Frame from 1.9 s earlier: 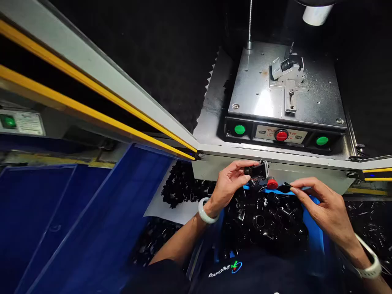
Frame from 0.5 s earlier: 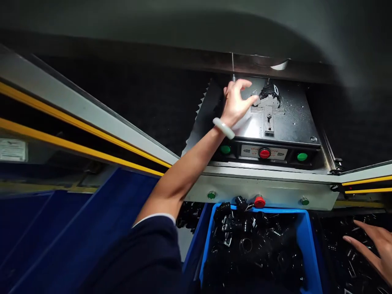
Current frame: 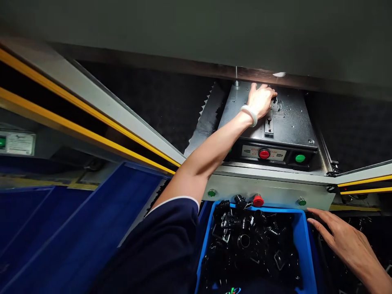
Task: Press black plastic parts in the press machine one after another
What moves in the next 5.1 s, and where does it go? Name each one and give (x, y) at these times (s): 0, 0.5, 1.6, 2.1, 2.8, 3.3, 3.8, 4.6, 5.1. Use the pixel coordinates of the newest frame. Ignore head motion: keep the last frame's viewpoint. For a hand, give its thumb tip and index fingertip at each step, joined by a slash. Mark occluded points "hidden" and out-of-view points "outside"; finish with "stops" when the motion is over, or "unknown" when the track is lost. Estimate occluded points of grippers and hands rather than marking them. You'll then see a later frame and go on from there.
black plastic part: hidden hidden (241, 200) (249, 199) (255, 181) (251, 101) (268, 100) hidden hidden
left hand: (267, 103)/(277, 96) (213, 193)/(216, 183) (238, 197)/(241, 196) (243, 195)/(253, 195) (256, 182)/(259, 177) (251, 96)/(250, 99) (254, 120)/(254, 116) (210, 194)/(215, 183) (219, 207)/(230, 208)
right hand: (310, 220)/(305, 209) (303, 204)/(303, 201) (293, 225)/(286, 223) (285, 220)/(282, 209) (261, 184)/(264, 182) (261, 97)/(269, 88) (338, 236)/(339, 206) (303, 202)/(305, 200) (294, 221)/(294, 224)

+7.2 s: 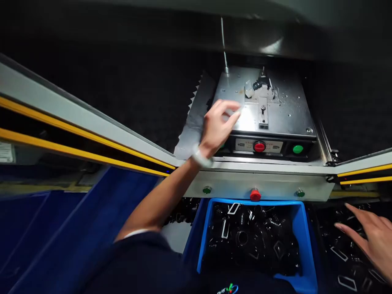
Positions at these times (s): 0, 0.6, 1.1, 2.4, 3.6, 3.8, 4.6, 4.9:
black plastic part: hidden hidden hidden (247, 211) (259, 98) (261, 83) stops
left hand: (240, 115)/(243, 111) (205, 187)/(207, 178) (239, 217)/(235, 201) (255, 227)/(248, 207) unknown
right hand: (337, 225)/(340, 202) (302, 192)/(304, 191) (295, 222)/(287, 222) (256, 211)/(260, 209) unknown

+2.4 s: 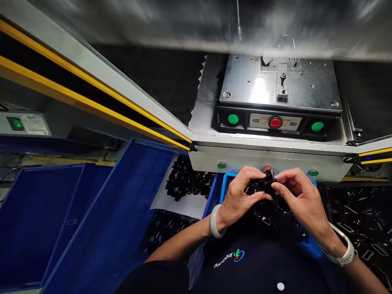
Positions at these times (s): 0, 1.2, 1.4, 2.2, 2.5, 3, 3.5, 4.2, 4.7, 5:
black plastic part: (265, 183) (283, 63) (286, 43) (286, 43) (286, 43) (286, 43) (286, 43) hidden hidden hidden
black plastic part: hidden hidden hidden hidden hidden (258, 183) (270, 177) (263, 46) (283, 46) (283, 46)

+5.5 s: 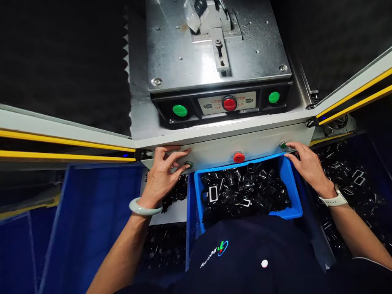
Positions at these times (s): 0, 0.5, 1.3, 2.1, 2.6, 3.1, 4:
black plastic part: hidden hidden (239, 172) (243, 168) (198, 29) outside outside
left hand: (189, 163)/(190, 153) (217, 165)/(220, 154) (236, 184)/(223, 178) (238, 163)/(244, 162) outside/(178, 12) unknown
right hand: (287, 154)/(286, 147) (285, 176)/(283, 178) (289, 188)/(282, 188) (254, 165)/(233, 166) unknown

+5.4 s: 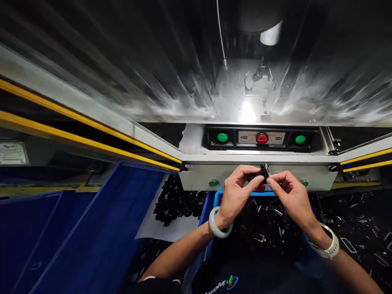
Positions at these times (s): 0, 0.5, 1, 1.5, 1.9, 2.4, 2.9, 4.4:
black plastic part: (260, 174) (248, 76) (259, 76) (259, 76) hidden hidden hidden hidden
black plastic part: hidden hidden hidden hidden hidden (277, 210) (269, 202) (264, 75)
left hand: (263, 179)/(260, 173) (241, 66)/(241, 76) (241, 115)/(243, 111) (213, 181)/(213, 171) (280, 216)/(278, 214) (266, 218)/(263, 210) (260, 211)/(254, 204) (233, 128)/(233, 127)

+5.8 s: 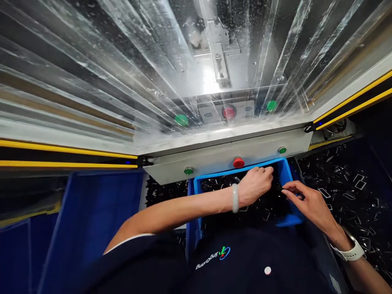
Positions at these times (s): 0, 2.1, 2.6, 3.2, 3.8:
left hand: (264, 183)/(266, 183) (178, 86)/(181, 82) (186, 168)/(184, 158) (273, 187)/(273, 191) (237, 165)/(240, 172)

